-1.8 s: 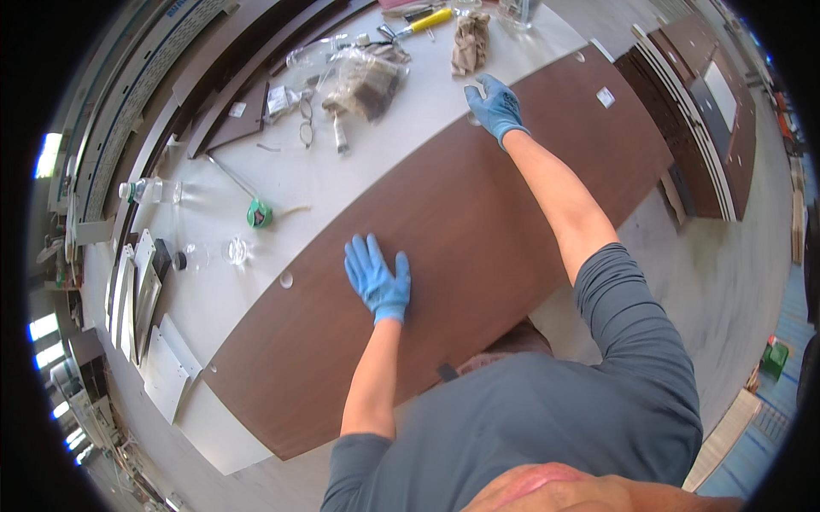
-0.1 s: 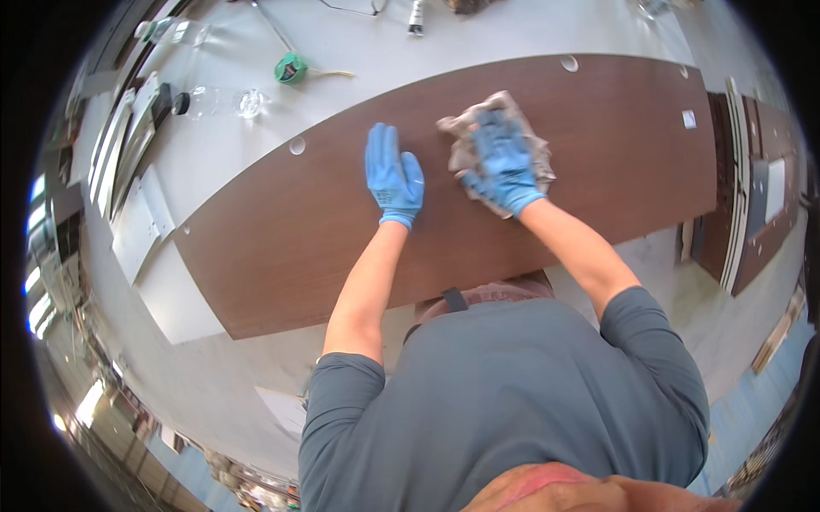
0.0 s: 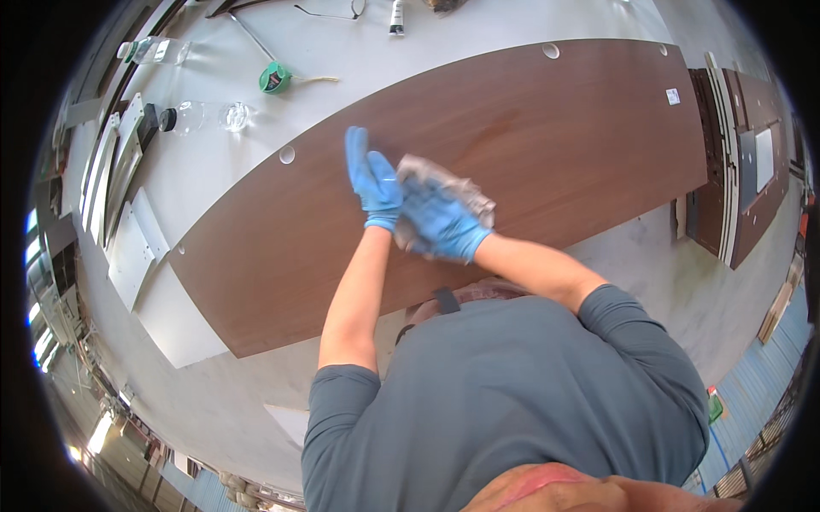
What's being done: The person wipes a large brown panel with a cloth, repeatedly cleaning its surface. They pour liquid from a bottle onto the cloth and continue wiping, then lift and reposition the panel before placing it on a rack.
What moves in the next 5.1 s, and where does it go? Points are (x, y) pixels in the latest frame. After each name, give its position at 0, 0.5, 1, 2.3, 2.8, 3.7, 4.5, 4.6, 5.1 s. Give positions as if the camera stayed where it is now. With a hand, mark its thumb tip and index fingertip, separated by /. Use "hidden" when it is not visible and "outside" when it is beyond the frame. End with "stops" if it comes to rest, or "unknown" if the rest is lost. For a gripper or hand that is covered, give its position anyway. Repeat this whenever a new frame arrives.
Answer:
beige wiping cloth: (442, 207) (475, 95) (453, 240) (609, 184) (692, 164) (686, 176) (685, 121) (695, 155) (636, 75)
left hand: (379, 151)/(362, 132) (277, 204)/(262, 201) (268, 208)/(264, 200) (500, 114)/(469, 90) (498, 115)/(470, 93) (495, 120)/(469, 97) (495, 123)/(470, 99) stops
right hand: (414, 235)/(401, 201) (443, 86)/(457, 52) (451, 258)/(438, 250) (595, 188)/(609, 166) (691, 150)/(701, 148) (679, 166)/(688, 161) (679, 114)/(688, 99) (684, 147)/(695, 133) (620, 66)/(626, 48)

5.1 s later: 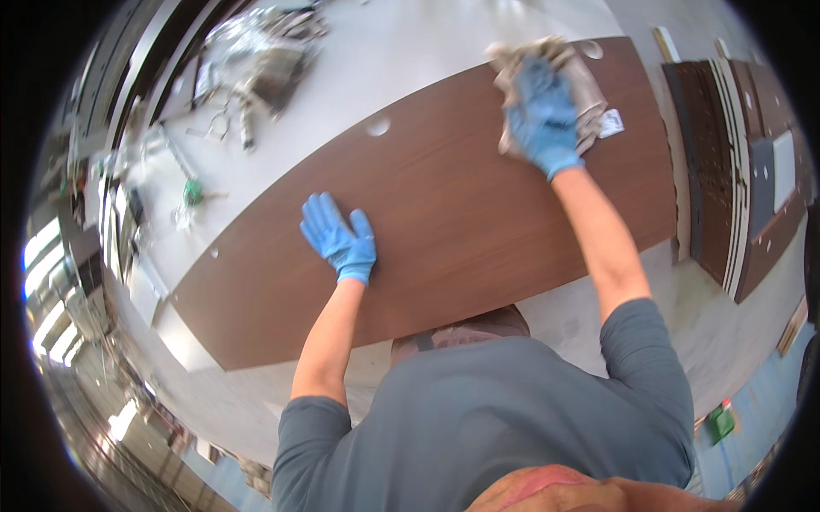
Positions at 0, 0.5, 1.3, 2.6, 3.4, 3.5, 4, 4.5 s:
beige wiping cloth: (548, 100) (427, 134) (393, 287) (299, 342) (193, 290) (185, 297) (226, 361) (192, 301)
left hand: (357, 212)/(324, 195) (327, 233)/(298, 213) (241, 329)/(234, 335) (223, 353)/(219, 354) (228, 361)/(232, 358) (227, 361)/(230, 359) (233, 368)/(242, 356) (271, 385)/(286, 380)
right hand: (512, 97)/(519, 67) (391, 138)/(396, 105) (382, 292)/(382, 271) (295, 343)/(290, 328) (193, 296)/(181, 285) (186, 306)/(174, 297) (235, 374)/(225, 370) (192, 305)/(187, 300)

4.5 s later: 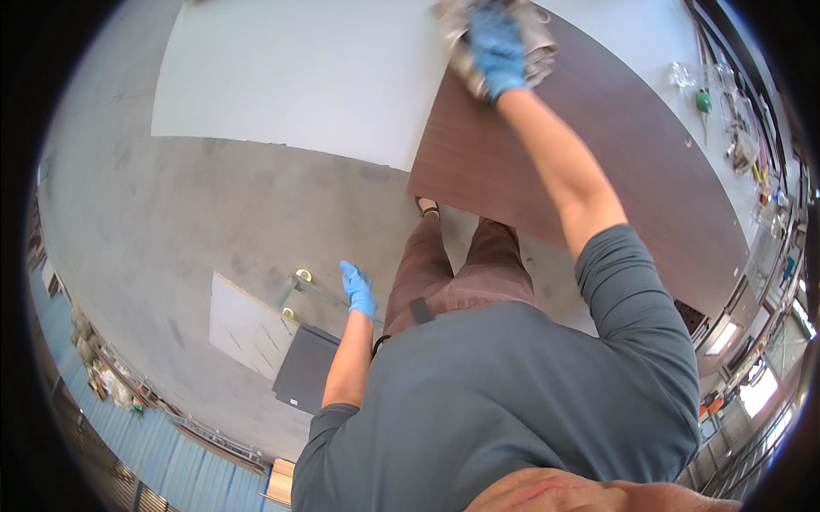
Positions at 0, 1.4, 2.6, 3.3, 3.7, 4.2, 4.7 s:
large brown wooden panel: (628, 186) (628, 186) (628, 186) (628, 186) (628, 186) (618, 183) (608, 179)
beige wiping cloth: (496, 41) (553, 170) (685, 274) (701, 298) (749, 260) (749, 204) (749, 204)
left hand: (341, 261)/(350, 263) (366, 208)/(360, 211) (550, 241)/(541, 242) (620, 289)/(611, 286) (630, 284)/(621, 284) (624, 269)/(621, 251) (627, 265)/(630, 249)
right hand: (471, 39)/(474, 24) (545, 173)/(559, 158) (687, 275)/(700, 269) (713, 301)/(711, 300) (758, 272)/(760, 267) (725, 209)/(731, 199) (722, 196)/(721, 198)

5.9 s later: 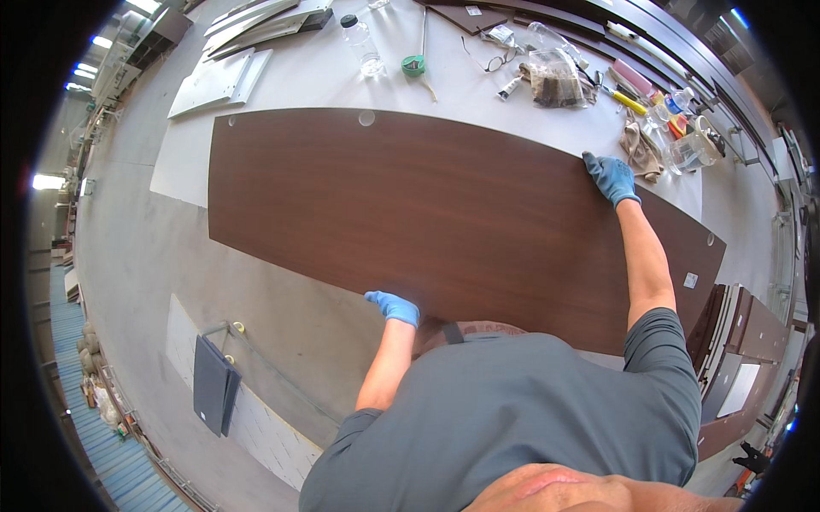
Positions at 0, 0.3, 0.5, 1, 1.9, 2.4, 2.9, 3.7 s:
large brown wooden panel: (455, 215) (469, 186) (473, 150) (478, 97) (516, 147) (479, 270) (468, 264) (509, 235)
left hand: (369, 279)/(388, 266) (366, 268)/(387, 247) (361, 242)/(387, 213) (406, 160)/(429, 137) (351, 125)/(393, 140) (235, 242)/(250, 233) (326, 288)/(347, 290) (378, 240)/(340, 241)
right hand: (583, 153)/(597, 172) (640, 131)/(660, 155) (704, 132)/(711, 150) (742, 137)/(746, 149) (725, 179)/(732, 182) (631, 361)/(639, 340) (535, 365)/(536, 339) (588, 267)/(603, 245)

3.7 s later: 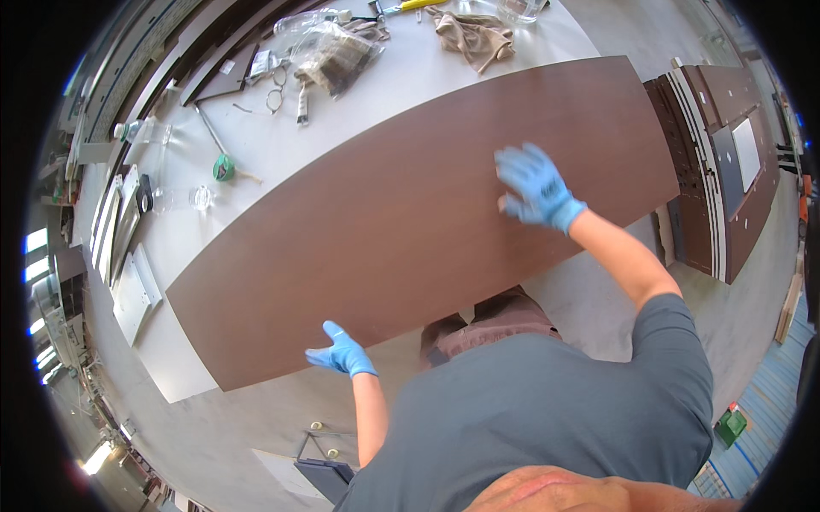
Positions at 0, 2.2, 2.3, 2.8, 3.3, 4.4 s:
large brown wooden panel: (423, 215) (452, 206) stops
beige wiping cloth: (473, 38) (557, 91) (604, 74) (656, 139) (658, 138) (600, 193)
left hand: (325, 323)/(304, 346) (378, 175)/(346, 163) (426, 148)/(392, 131) unknown
right hand: (506, 201)/(502, 170) (532, 108)/(527, 87) (578, 67)/(578, 55) (640, 141)/(644, 122) (645, 139)/(651, 123) (593, 203)/(594, 182)

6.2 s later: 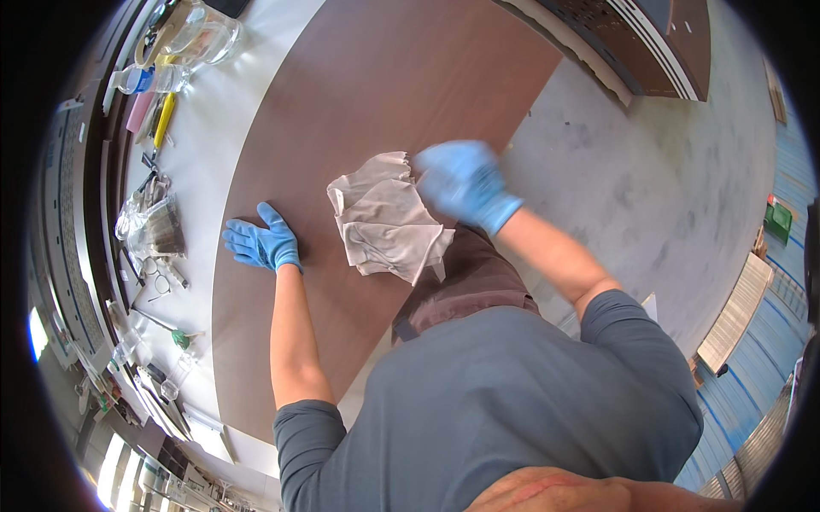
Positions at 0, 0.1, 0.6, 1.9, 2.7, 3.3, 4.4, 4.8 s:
beige wiping cloth: (388, 218) (388, 218) (388, 218) (388, 218) (388, 218) (388, 218) (498, 99) (487, 32)
right hand: (392, 204)/(389, 167) (452, 150)/(458, 127) (506, 114)/(511, 121) (487, 152)/(495, 160) (481, 172)/(486, 181) (478, 181)/(484, 189) (459, 140)/(461, 113) (428, 50)/(437, 21)

